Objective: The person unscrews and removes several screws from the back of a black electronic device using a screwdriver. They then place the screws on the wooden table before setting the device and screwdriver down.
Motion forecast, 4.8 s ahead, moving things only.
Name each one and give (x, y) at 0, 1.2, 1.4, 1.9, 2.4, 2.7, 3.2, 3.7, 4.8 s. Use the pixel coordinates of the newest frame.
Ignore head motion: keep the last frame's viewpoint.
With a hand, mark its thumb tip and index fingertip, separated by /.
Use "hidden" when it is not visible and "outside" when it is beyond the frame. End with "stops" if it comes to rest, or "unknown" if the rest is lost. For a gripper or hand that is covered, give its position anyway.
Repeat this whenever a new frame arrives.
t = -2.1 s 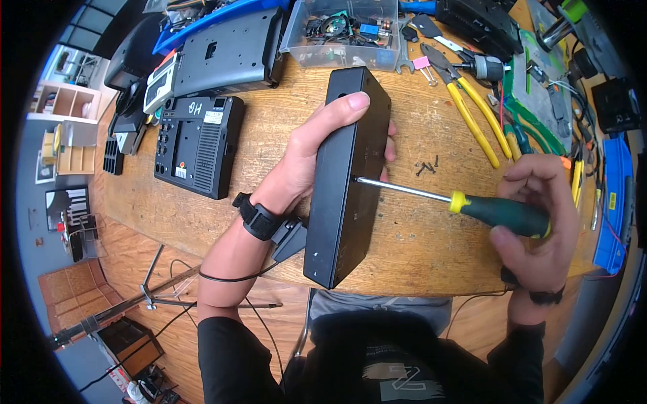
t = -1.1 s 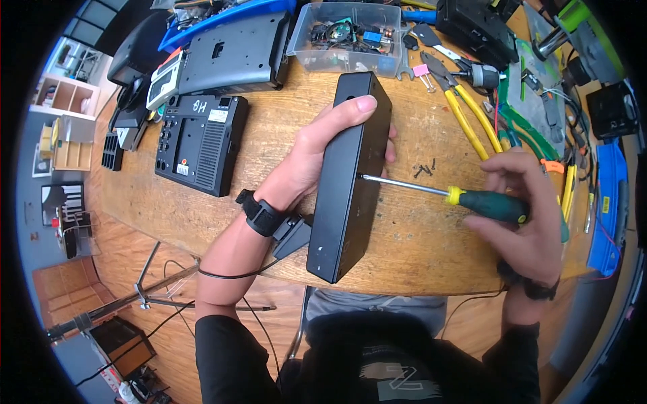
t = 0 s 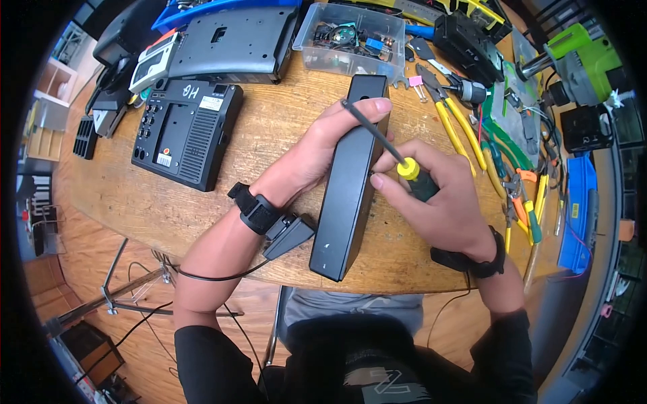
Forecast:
black rectangular electronic device: (350, 180) (355, 169) (359, 168) (362, 171) (361, 172) (361, 173) (365, 174) (364, 177) (385, 214)
green and yellow screwdriver: (407, 168) (448, 159) (452, 159) (445, 159) (437, 158) (441, 155) (441, 147) (437, 144) (441, 170)
left hand: (381, 100)/(386, 125) (364, 91)/(392, 123) (360, 88)/(391, 118) (358, 85)/(393, 117) (358, 86)/(395, 120) (360, 86)/(394, 118) (365, 91)/(397, 123) (364, 96)/(397, 121) (366, 118)/(431, 167)
right hand: (378, 183)/(389, 169) (434, 171)/(441, 174) (437, 167)/(447, 173) (435, 171)/(444, 173) (428, 175)/(440, 173) (433, 169)/(441, 173) (433, 163)/(441, 158) (431, 163)/(436, 164) (428, 176)/(435, 169)

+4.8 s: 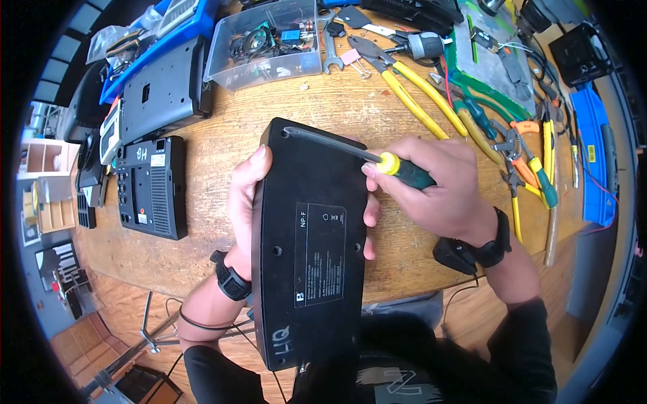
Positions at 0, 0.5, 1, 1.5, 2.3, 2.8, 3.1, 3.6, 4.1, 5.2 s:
black rectangular electronic device: (310, 242) (280, 219) (263, 208) (264, 210) (264, 210) (265, 210) stops
green and yellow screwdriver: (386, 163) (409, 132) (399, 127) (398, 130) (397, 132) stops
small black screw: hidden (328, 138) (305, 132) stops
left hand: (256, 142)/(369, 164) (229, 138)/(325, 125) (229, 132)/(304, 119) (231, 134)/(305, 120) (231, 135)/(303, 119) (232, 133)/(305, 121) (232, 134)/(305, 122) (234, 141)/(305, 123) (239, 143)/(307, 122) (245, 145)/(310, 124)
right hand: (370, 176)/(376, 165) (410, 154)/(406, 120) (428, 147)/(424, 117) (430, 146)/(428, 117) (429, 148)/(428, 120) (429, 145)/(431, 120) (428, 148)/(431, 125) (424, 153)/(429, 124) (416, 147)/(426, 119) (425, 141)/(428, 113)

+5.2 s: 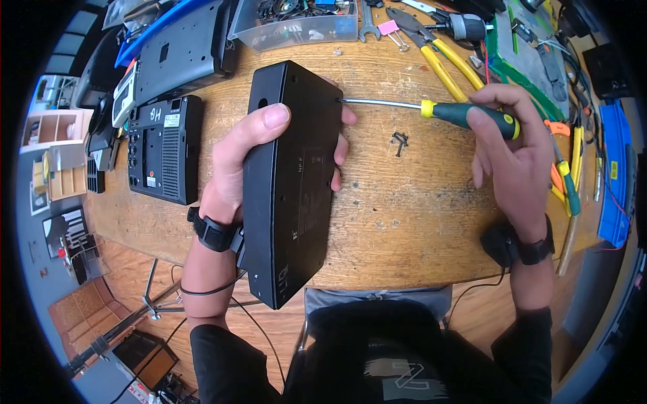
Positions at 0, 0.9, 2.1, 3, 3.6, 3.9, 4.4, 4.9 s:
black rectangular electronic device: (289, 181) (290, 183) (290, 183) (290, 183) (287, 184) (284, 185) (302, 191) (336, 210)
green and yellow screwdriver: (433, 109) (431, 108) (422, 109) (507, 66) (440, 119) (422, 118) (441, 108) (443, 128)
small black screw: hidden hidden hidden hidden hidden (396, 134) (404, 130) (394, 149)
left hand: (272, 97)/(344, 89) (273, 100)/(344, 92) (269, 98)/(339, 89) (261, 90)/(342, 89) (264, 96)/(338, 91) (263, 94)/(336, 102) (283, 106)/(351, 102) (341, 134)/(383, 122)
right hand: (467, 122)/(471, 93) (470, 120)/(467, 98) (456, 128)/(460, 99) (494, 101)/(480, 103) (413, 142)/(430, 142) (404, 143)/(423, 138) (411, 138)/(419, 136) (404, 157)/(414, 151)

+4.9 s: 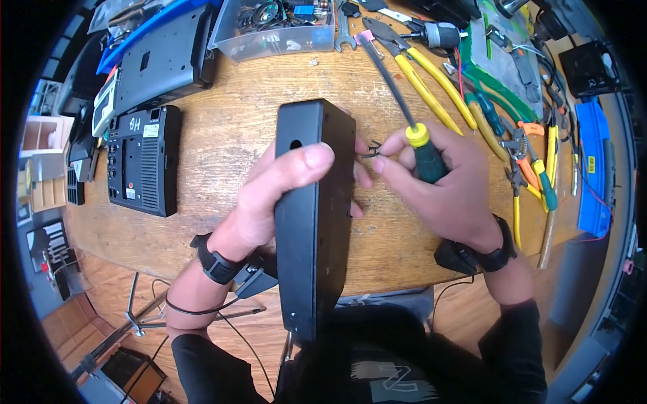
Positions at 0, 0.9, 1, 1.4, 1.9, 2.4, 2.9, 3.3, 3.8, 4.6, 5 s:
black rectangular electronic device: (314, 217) (330, 239) (329, 241) (330, 242) (279, 209) (272, 207) (273, 208) stops
green and yellow screwdriver: (417, 134) (436, 171) (434, 174) (433, 173) (453, 98) (448, 129) (435, 137) (428, 137) (429, 133) (427, 129) (429, 126)
small black screw: (369, 156) (375, 156) (374, 155) (373, 153) (296, 106) stops
left hand: (318, 143)/(358, 130) (371, 195)/(362, 137) (371, 196)/(360, 135) (378, 208)/(365, 137) (287, 150)/(323, 112) (284, 139)/(324, 128) (287, 146)/(325, 136) (286, 146)/(320, 113) (289, 145)/(325, 138) (288, 150)/(323, 123) (288, 149)/(324, 129)
right hand: (378, 164)/(388, 157) (380, 169)/(393, 155) (380, 171)/(393, 157) (378, 172)/(392, 160) (448, 138)/(463, 98) (481, 170)/(505, 135) (473, 174)/(493, 139) (459, 175)/(478, 125) (463, 154)/(483, 107) (477, 165)/(489, 128) (479, 150)/(493, 123)

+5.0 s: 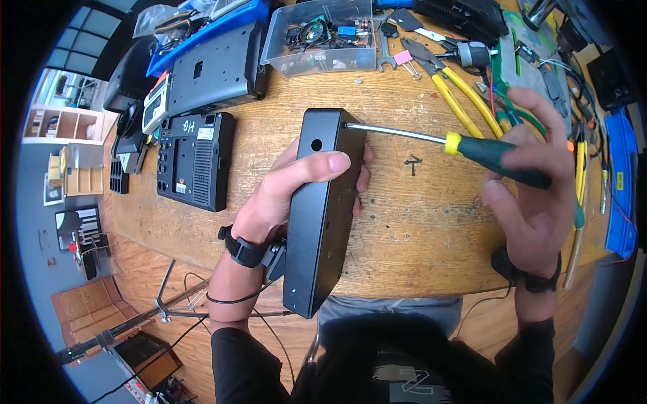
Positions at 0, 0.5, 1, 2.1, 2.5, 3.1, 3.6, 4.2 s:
black rectangular electronic device: (322, 211) (323, 212) (325, 211) (325, 206) (324, 203) (320, 201) (337, 203) (345, 211)
green and yellow screwdriver: (455, 143) (455, 140) (449, 151) (526, 71) (462, 122) (429, 138) (423, 165) (400, 208)
small black screw: (416, 158) (416, 158) (416, 158) (416, 158) (416, 158) (414, 161) (398, 185) hidden
left hand: (337, 159)/(367, 143) (336, 161)/(366, 136) (338, 154)/(369, 153) (325, 141)/(368, 133) (313, 133)/(369, 142) (302, 129)/(360, 128) (298, 125)/(365, 125) (283, 123)/(370, 123)
right hand: (499, 165)/(509, 140) (494, 165)/(517, 116) (486, 184)/(507, 135) (537, 117)/(512, 101) (450, 151)/(459, 153) (423, 164)/(432, 157) (407, 191)/(416, 181) (393, 210)/(396, 199)

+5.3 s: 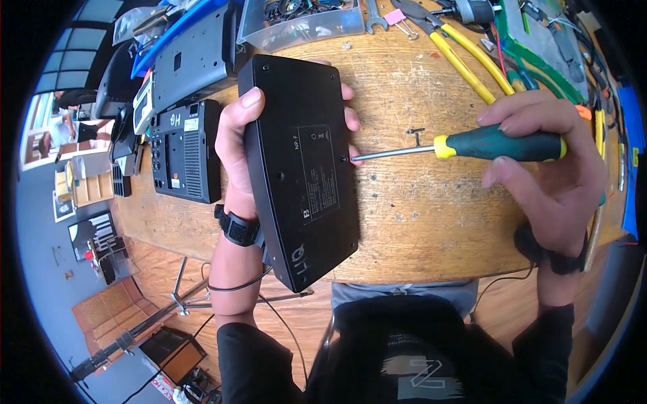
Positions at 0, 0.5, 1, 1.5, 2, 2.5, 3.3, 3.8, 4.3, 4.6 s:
green and yellow screwdriver: (451, 146) (438, 148) (440, 149) (437, 152) (436, 153) (433, 159) (430, 154) stops
right hand: (501, 160)/(505, 125) (486, 165)/(488, 135) (487, 168)/(491, 137) (484, 169)/(489, 142) (483, 171)/(487, 141) (479, 166)/(481, 134) (476, 175)/(470, 137) (478, 169)/(468, 139) (473, 154)/(465, 131) (470, 145)/(466, 118)

